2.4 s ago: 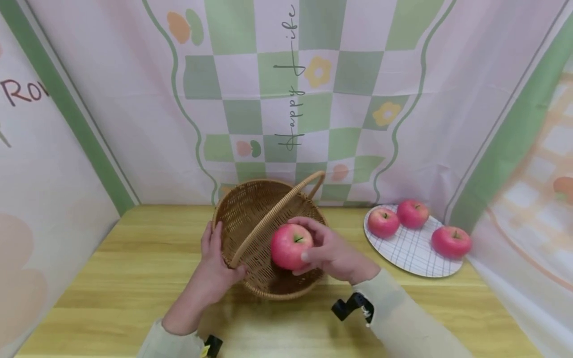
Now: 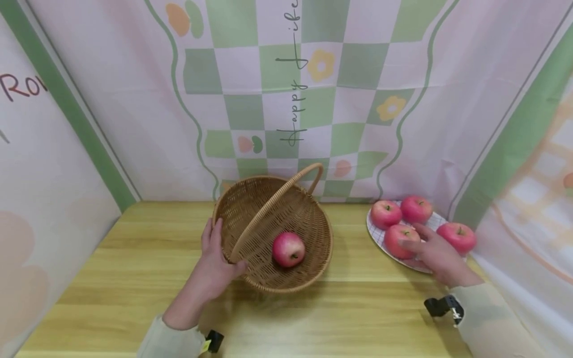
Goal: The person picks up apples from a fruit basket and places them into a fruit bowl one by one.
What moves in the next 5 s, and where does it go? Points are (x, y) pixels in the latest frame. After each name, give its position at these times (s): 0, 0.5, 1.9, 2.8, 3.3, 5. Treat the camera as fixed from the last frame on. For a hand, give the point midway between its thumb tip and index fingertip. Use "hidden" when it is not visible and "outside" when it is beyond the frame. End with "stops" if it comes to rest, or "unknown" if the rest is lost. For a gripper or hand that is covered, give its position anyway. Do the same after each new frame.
red apple: (288, 250) (288, 250) (286, 254) (283, 254) (285, 239) (457, 256)
right hand: (416, 231) (392, 210) (298, 259) (292, 256) (294, 240) (464, 245)

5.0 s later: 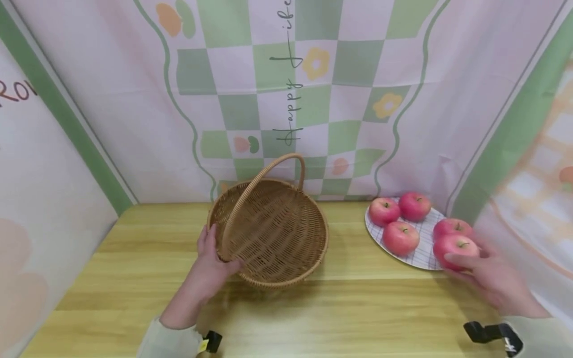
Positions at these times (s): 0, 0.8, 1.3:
red apple: (456, 252) (444, 250) (437, 249)

